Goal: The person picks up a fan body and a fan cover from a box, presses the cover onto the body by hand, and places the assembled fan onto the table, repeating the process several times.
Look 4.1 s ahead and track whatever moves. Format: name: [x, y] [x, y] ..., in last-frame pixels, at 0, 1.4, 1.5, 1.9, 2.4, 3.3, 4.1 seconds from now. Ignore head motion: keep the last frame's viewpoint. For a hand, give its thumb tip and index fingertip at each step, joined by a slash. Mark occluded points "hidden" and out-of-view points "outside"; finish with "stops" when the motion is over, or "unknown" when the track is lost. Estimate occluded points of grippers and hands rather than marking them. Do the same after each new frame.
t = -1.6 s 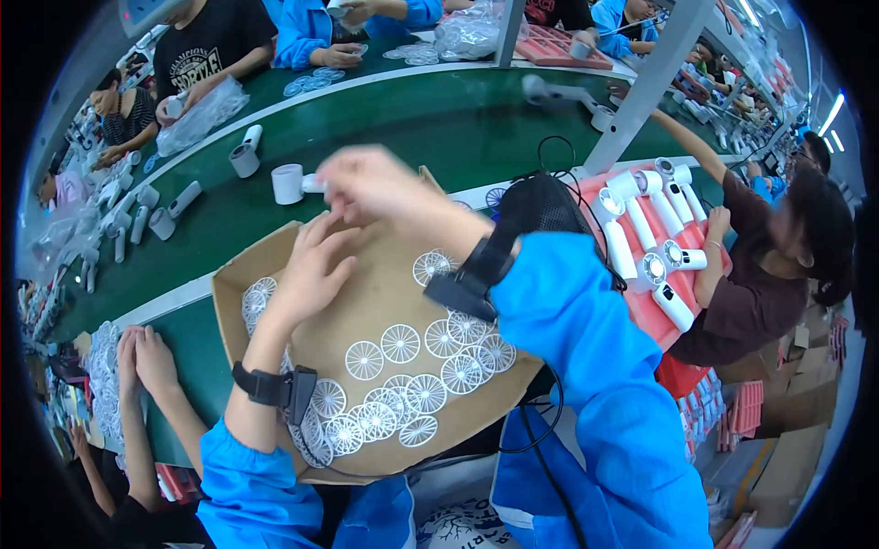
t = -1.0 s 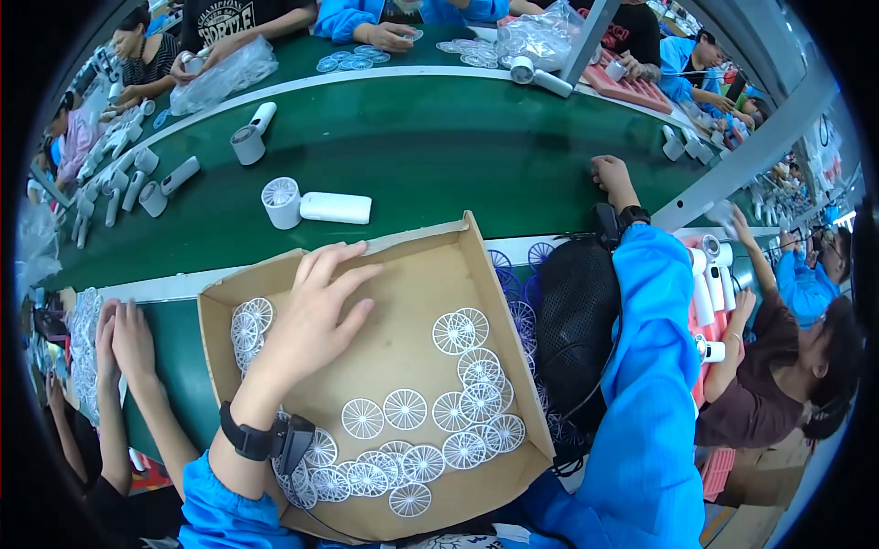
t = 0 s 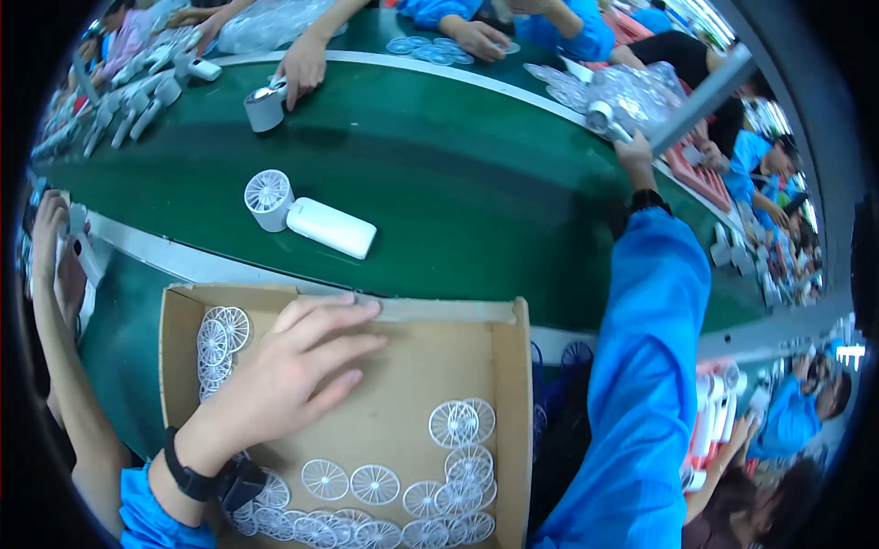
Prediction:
white handheld fan body: [610, 125] [212, 317] [217, 315] [230, 299] [211, 358] [302, 336] [327, 320]
white round spoked fan cover: hidden hidden hidden [305, 351] [344, 259] [355, 248] [360, 259]
left hand: [348, 372]/[372, 338] [281, 225]/[251, 181] [282, 224]/[256, 187] [274, 229]/[253, 186] [312, 286]/[203, 162] [345, 308]/[311, 189] [353, 315]/[288, 200]
right hand: [617, 139]/[635, 127] [292, 467]/[274, 441] [282, 471]/[266, 448] [310, 366]/[316, 372] [329, 305]/[328, 257] [335, 318]/[329, 280] [328, 332]/[318, 297]

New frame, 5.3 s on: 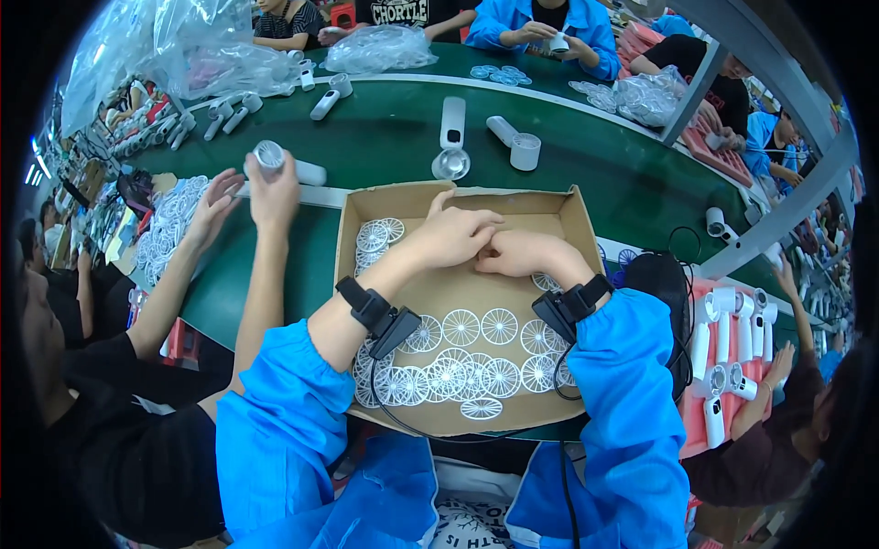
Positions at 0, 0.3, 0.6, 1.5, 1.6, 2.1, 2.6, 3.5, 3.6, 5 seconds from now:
white handheld fan body: [720, 226] [720, 226] [720, 226] [704, 216] [699, 210] [468, 181] [426, 179] [459, 167] [457, 167] [469, 195]
left hand: [490, 231]/[500, 221] [485, 230]/[496, 223] [459, 188]/[457, 171] [475, 218]/[477, 213] [483, 221]/[485, 215] [522, 181]/[489, 121] [479, 160]/[431, 128] [504, 178]/[457, 111] [504, 177]/[454, 105] [506, 194]/[489, 136]
right hand: [477, 265]/[484, 263] [474, 270]/[480, 266] [476, 202]/[472, 213] [692, 215]/[707, 201] [687, 203]/[700, 188] [529, 168]/[513, 144] [426, 381]/[401, 349] [520, 173]/[520, 155] [518, 174]/[518, 156] [503, 193]/[513, 165]

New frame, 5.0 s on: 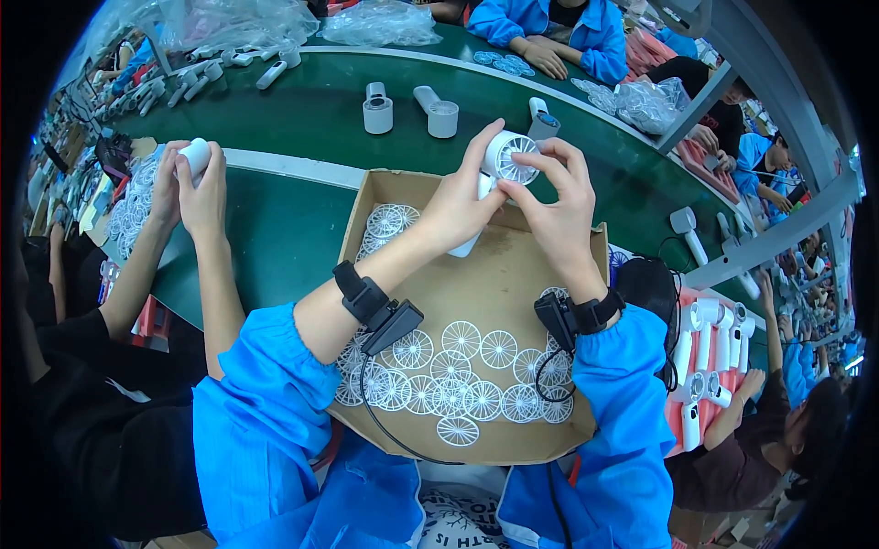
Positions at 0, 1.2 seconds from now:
white handheld fan body: [486, 189] [485, 209]
left hand: [508, 187]/[496, 124] [514, 174]/[517, 145]
right hand: [506, 187]/[520, 159] [532, 155]/[521, 145]

